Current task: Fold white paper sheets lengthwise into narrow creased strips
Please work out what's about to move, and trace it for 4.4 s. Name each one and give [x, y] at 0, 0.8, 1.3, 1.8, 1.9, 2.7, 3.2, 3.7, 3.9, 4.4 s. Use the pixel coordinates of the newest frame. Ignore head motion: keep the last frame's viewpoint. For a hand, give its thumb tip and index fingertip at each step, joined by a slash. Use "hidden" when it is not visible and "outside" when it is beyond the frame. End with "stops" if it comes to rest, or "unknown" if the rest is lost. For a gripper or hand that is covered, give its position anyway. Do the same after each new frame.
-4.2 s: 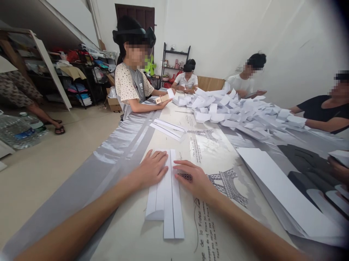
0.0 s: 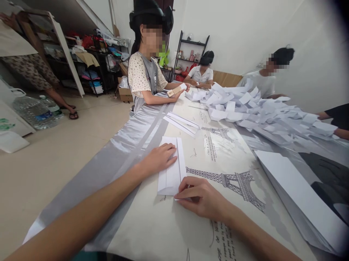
folded white paper strip: [180, 167] [180, 166] [180, 164] [180, 165] [180, 165] [180, 163] [189, 153] stops
left hand: [176, 157]/[177, 153] [176, 156]/[178, 152] [177, 156]/[178, 152] [176, 156]/[178, 152] [176, 156]/[178, 152] [175, 155]/[180, 150] [189, 169]/[195, 171] [190, 171]/[195, 175] [191, 172]/[195, 175] [187, 171]/[193, 176]
right hand: [179, 200]/[174, 202] [180, 191]/[178, 194] [179, 190]/[179, 190] [189, 202]/[177, 197] [186, 209]/[174, 195] [189, 188]/[184, 192] [201, 171]/[197, 170] [203, 174]/[199, 176] stops

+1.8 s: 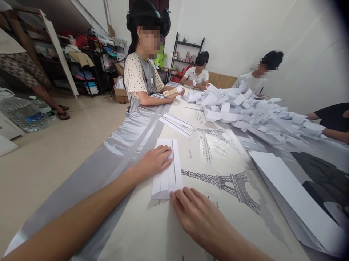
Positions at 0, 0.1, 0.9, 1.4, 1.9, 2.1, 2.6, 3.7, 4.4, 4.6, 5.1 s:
folded white paper strip: [175, 168] [175, 168] [175, 166] [183, 156] [185, 156] [183, 156] [183, 156] [189, 161] [175, 170] [158, 188] [166, 210]
left hand: [171, 158]/[174, 154] [171, 159]/[173, 154] [170, 157]/[175, 152] [183, 173]/[189, 174] [184, 175]/[190, 179] [186, 175]/[190, 179] [182, 175]/[188, 180] [177, 161]/[175, 164] [184, 166]/[170, 173] [187, 172]/[175, 178] [189, 165]/[172, 171]
right hand: [183, 207]/[172, 201] [181, 214]/[168, 199] [184, 192]/[179, 196] [195, 175]/[191, 174] [197, 178]/[194, 180] [200, 177]/[196, 181] [199, 176]/[195, 181] [213, 158]/[207, 155] [201, 161]/[198, 170] [198, 164]/[196, 173] [193, 170]/[193, 180]

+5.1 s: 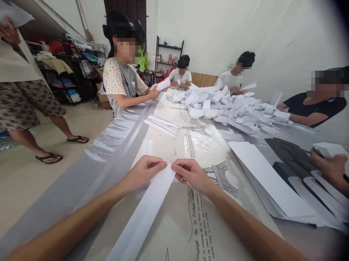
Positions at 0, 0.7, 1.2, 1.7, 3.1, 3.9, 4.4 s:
folded white paper strip: [147, 209] [168, 214] [193, 205] [180, 189] [156, 176] [177, 144] [173, 143]
left hand: [168, 163]/[153, 171] [169, 167]/[150, 173] [168, 166]/[167, 176] [160, 157]/[158, 165] [140, 138]/[141, 138] [150, 151]/[139, 164] [159, 155]/[152, 165]
right hand: [172, 167]/[174, 176] [173, 166]/[172, 174] [171, 167]/[172, 177] [172, 172]/[178, 183] [176, 204]/[170, 201] [209, 147]/[206, 153] [192, 169]/[179, 162]

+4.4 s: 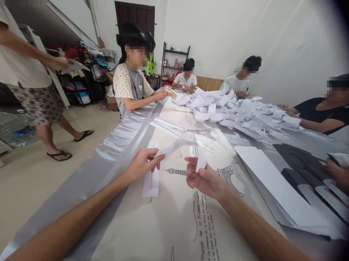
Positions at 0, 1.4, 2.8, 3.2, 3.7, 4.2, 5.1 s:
folded white paper strip: [181, 144] [188, 160] [155, 153] [157, 144] [165, 130] stops
white paper sheet: [272, 183] [272, 183] [272, 183] [272, 183] [272, 183] [242, 176] [180, 162]
left hand: [166, 155]/[158, 165] [172, 170]/[159, 179] [171, 165]/[168, 178] [171, 169]/[167, 179] [169, 167]/[168, 177] [171, 167]/[169, 177] [164, 155]/[163, 167]
right hand: [199, 170]/[186, 162] [215, 141]/[218, 152] [180, 165]/[178, 163] [174, 163]/[170, 154] [192, 147]/[194, 138] unknown

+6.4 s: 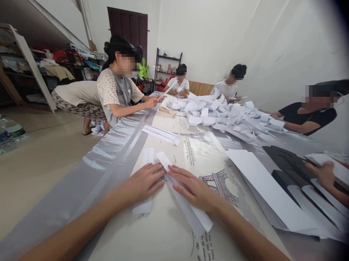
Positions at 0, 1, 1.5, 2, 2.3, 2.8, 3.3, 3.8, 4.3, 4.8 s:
white paper sheet: [184, 192] [180, 196] [178, 196] [177, 196] [176, 196] [178, 196] [178, 197] [178, 197] [178, 198] [181, 198]
left hand: [164, 182]/[171, 175] [161, 178]/[164, 179] [160, 176]/[163, 178] [160, 176]/[163, 179] [161, 176]/[164, 180] [160, 176]/[163, 179] [162, 171]/[162, 177] [161, 170]/[161, 175] stops

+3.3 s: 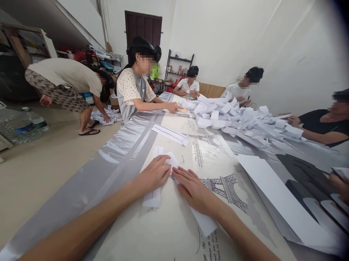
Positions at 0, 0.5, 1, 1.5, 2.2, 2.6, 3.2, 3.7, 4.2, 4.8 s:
left hand: [171, 169]/[170, 174] [169, 168]/[169, 173] [169, 168]/[170, 171] [170, 168]/[170, 171] [171, 167]/[169, 174] [171, 167]/[170, 172] [175, 169]/[173, 170] [172, 169]/[177, 163] [176, 167]/[176, 166] [177, 171]/[177, 159]
right hand: [180, 184]/[170, 172] [186, 185]/[175, 174] [186, 187]/[174, 174] [186, 186]/[173, 175] [185, 187]/[175, 175] [183, 188]/[173, 176] [184, 187]/[172, 176] [184, 187]/[172, 175] [185, 188]/[173, 177] [192, 210]/[185, 188]

